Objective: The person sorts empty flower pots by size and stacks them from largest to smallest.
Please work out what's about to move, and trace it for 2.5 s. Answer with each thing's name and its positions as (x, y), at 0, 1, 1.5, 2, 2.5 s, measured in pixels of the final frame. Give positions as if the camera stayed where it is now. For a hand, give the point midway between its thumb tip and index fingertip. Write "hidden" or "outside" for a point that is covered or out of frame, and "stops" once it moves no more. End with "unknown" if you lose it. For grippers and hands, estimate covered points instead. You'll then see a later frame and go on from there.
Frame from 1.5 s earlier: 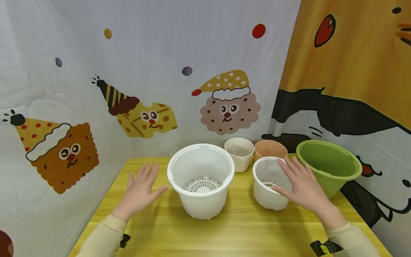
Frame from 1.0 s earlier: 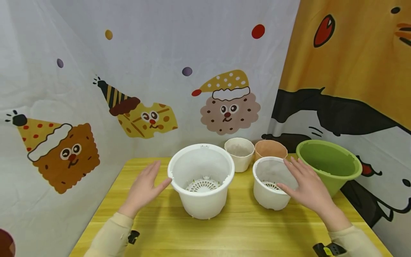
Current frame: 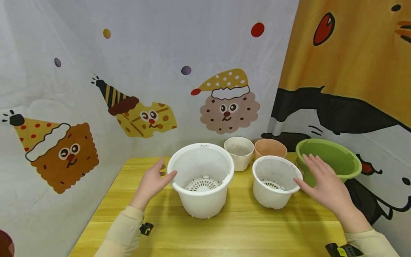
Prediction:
right hand: (301, 168) (322, 159) (332, 157) (346, 158) (354, 158)

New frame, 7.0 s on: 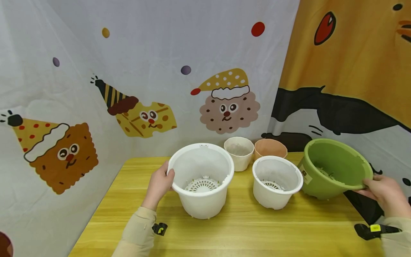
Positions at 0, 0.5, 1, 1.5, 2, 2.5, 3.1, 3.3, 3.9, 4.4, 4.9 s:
green plastic flower pot: hidden hidden (332, 150) (326, 138) (315, 129) (301, 122) (281, 120) (274, 120) (254, 120) (238, 122) (223, 133)

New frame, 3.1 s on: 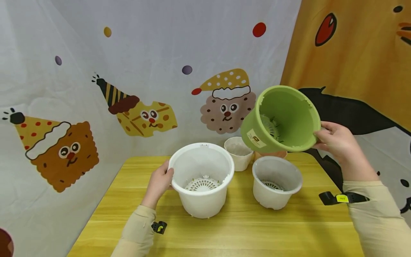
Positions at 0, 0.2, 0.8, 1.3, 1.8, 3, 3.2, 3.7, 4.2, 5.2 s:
green plastic flower pot: (281, 120) (274, 120) (255, 121) (239, 122) (224, 132) (209, 153) (207, 156) (205, 159) (203, 161) (200, 164)
right hand: (315, 126) (308, 125) (289, 123) (272, 124) (258, 131) (239, 145) (237, 146) (234, 148) (229, 150) (226, 152)

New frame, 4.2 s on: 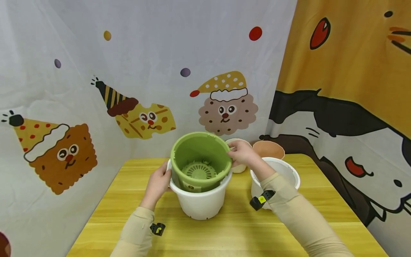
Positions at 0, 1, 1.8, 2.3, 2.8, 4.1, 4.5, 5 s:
green plastic flower pot: (201, 162) (198, 166) (197, 169) (198, 169) (197, 168) (200, 171) stops

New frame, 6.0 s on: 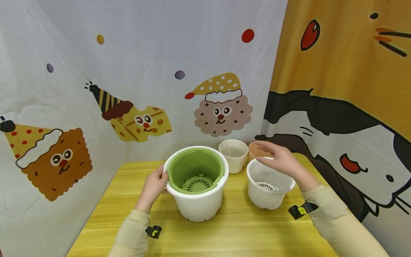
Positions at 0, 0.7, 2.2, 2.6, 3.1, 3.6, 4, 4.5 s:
right hand: (258, 151) (276, 156) (291, 165) (290, 168) (289, 171) stops

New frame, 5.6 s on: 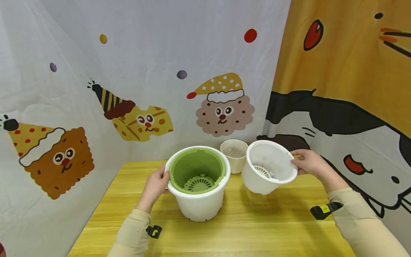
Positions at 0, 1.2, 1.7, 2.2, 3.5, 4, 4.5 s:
medium white plastic flower pot: (269, 167) (266, 148) (264, 143) (260, 138) (233, 134) (221, 140) (212, 147)
right hand: (292, 159) (290, 143) (290, 138) (286, 133) (259, 127) (246, 130) (236, 135)

